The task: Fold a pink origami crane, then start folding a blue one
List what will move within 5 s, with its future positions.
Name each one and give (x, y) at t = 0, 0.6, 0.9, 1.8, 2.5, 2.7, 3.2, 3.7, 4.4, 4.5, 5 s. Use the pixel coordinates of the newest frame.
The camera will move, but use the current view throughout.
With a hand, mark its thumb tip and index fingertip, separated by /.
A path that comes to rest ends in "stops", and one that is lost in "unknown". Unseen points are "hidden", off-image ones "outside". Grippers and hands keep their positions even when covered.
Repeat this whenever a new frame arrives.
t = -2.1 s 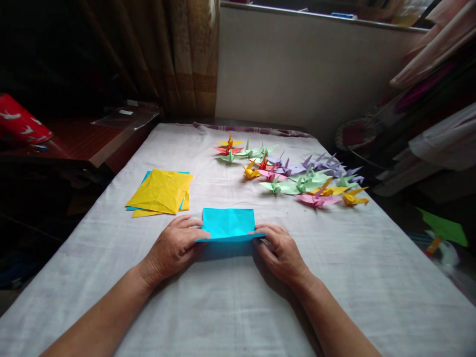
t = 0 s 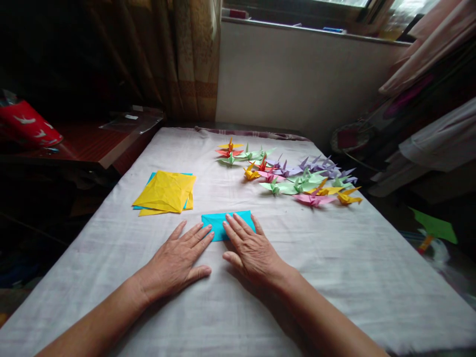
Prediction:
blue origami paper: (225, 226) (230, 226) (233, 225) (236, 212) (237, 228) (235, 227) (234, 232) (237, 213) (233, 219) stops
left hand: (211, 272)/(216, 236) (225, 223)/(221, 215) (227, 225)/(222, 215) (228, 207)/(225, 205) (233, 223)/(228, 200) (231, 221)/(230, 206) (228, 225)/(231, 220) (230, 226)/(233, 220) (227, 230)/(232, 220) stops
right hand: (223, 254)/(221, 225) (242, 238)/(241, 217) (245, 233)/(247, 213) (249, 224)/(250, 212) (252, 217)/(252, 204) (244, 230)/(244, 215) (247, 228)/(242, 224) (254, 224)/(243, 224) (232, 247)/(228, 224) (233, 245)/(228, 222) (234, 246)/(234, 221)

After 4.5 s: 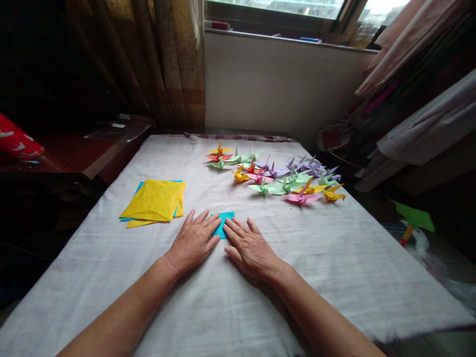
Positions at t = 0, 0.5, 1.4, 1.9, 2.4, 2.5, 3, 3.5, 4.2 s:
blue origami paper: (224, 223) (223, 226) (223, 225) (223, 223) (222, 235) (220, 234) (216, 229) stops
left hand: (218, 237)/(225, 222) (217, 237)/(222, 221) (216, 239)/(220, 232) (217, 233)/(221, 231) (223, 252)/(219, 235) (219, 249)/(218, 235) (202, 238)/(210, 241) (217, 244)/(211, 244) (211, 238)/(215, 235)
right hand: (224, 249)/(219, 226) (226, 251)/(225, 226) (235, 232)/(230, 228) (237, 218)/(224, 213) (237, 238)/(231, 236) (234, 240)/(229, 239) (229, 243)/(222, 234) (223, 237)/(220, 232) (226, 227)/(226, 228)

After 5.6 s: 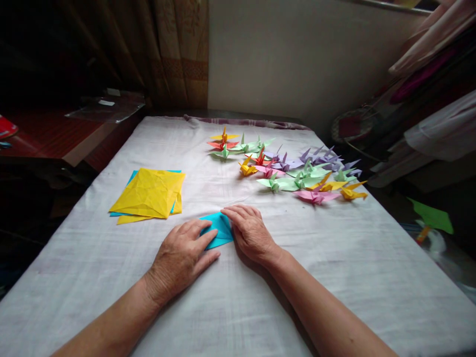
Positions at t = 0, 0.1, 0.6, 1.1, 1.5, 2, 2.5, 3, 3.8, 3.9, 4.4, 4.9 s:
blue origami paper: (219, 229) (219, 230) (215, 225) (213, 227) (213, 227) (211, 227) (209, 231) (209, 227) (207, 229) (208, 229) (211, 230) (210, 232)
left hand: (217, 248)/(217, 234) (216, 248)/(217, 235) (208, 241)/(215, 233) (204, 239)/(213, 232) (208, 249)/(215, 229) (203, 242)/(210, 232) (198, 235)/(204, 225) (197, 232)/(204, 212) (206, 248)/(207, 221) (206, 251)/(207, 221) (195, 238)/(204, 219) (196, 234)/(206, 224)
right hand: (234, 225)/(219, 213) (235, 225)/(220, 215) (237, 227)/(220, 216) (228, 234)/(220, 229) (228, 236)/(219, 226) (224, 238)/(218, 230) (220, 243)/(218, 230) (227, 231)/(222, 228) (225, 238)/(220, 231) (223, 239)/(219, 231) (232, 225)/(224, 221) (216, 247)/(215, 240)

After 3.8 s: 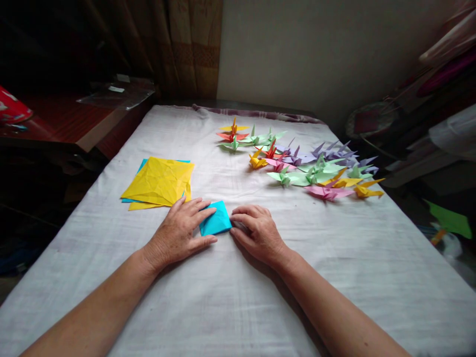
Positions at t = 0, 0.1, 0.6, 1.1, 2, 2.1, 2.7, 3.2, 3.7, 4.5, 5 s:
blue origami paper: (216, 219) (216, 219) (219, 220) (218, 222) (222, 225) (220, 224) (218, 226) (225, 228) (226, 235) (212, 225) (210, 216)
left hand: (214, 237)/(216, 211) (214, 240)/(215, 211) (203, 226)/(212, 209) (205, 223)/(215, 214) (209, 228)/(217, 224) (210, 225)/(215, 227) (204, 215)/(211, 212) (208, 225)/(215, 210) (208, 224)/(212, 221) (195, 204)/(193, 194) (193, 204)/(196, 201)
right hand: (233, 228)/(229, 221) (232, 229)/(228, 221) (240, 216)/(233, 212) (225, 237)/(223, 230) (222, 242)/(226, 231) (225, 240)/(225, 229) (236, 223)/(232, 218) (245, 215)/(238, 215) (246, 216)/(237, 212) (242, 223)/(236, 213) (218, 248)/(214, 245)

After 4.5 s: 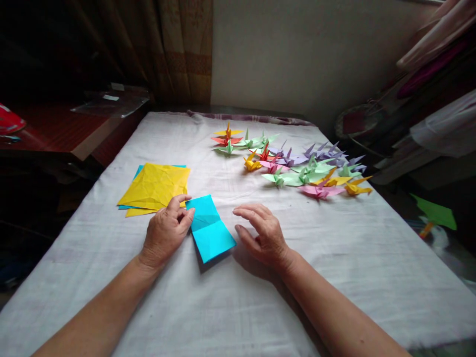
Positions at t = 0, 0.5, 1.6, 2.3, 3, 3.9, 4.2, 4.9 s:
blue origami paper: (209, 228) (208, 220) (205, 210) (207, 209) (207, 211) (208, 207) (214, 220) (215, 218)
left hand: (192, 208)/(190, 199) (191, 208)/(193, 205) (206, 222)/(206, 220) (209, 223)/(209, 223) (208, 228)/(210, 222) (194, 211)/(192, 206) (202, 216)/(200, 214) (197, 219)/(203, 212)
right hand: (239, 224)/(232, 215) (216, 251)/(212, 248) (226, 215)/(222, 215) (214, 220)/(221, 200) (233, 220)/(230, 208) (232, 217)/(235, 194) (227, 221)/(228, 198) (234, 230)/(224, 214)

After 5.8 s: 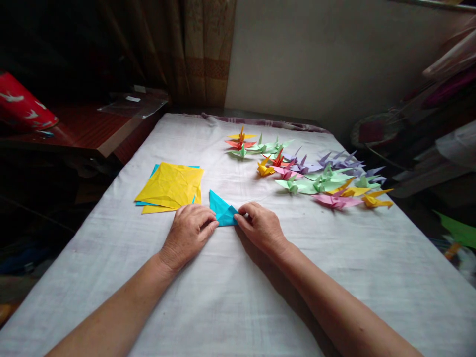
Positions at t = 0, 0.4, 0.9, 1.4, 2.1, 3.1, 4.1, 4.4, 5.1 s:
blue origami paper: (222, 211) (222, 211) (220, 211) (223, 212) (224, 216) (230, 218) (228, 233) (233, 235) (241, 221)
left hand: (217, 223)/(216, 224) (216, 223)/(218, 222) (215, 221)/(214, 221) (212, 222)/(213, 221) (217, 223)/(214, 218) (222, 223)/(220, 203) (226, 220)/(219, 216) (229, 227)/(226, 216) (230, 232)/(236, 208)
right hand: (237, 215)/(238, 218) (237, 214)/(235, 212) (229, 248)/(224, 221) (242, 225)/(239, 211) (236, 224)/(234, 220) (234, 225)/(236, 232) (234, 226)/(236, 210) (241, 224)/(229, 220) (249, 218)/(241, 207)

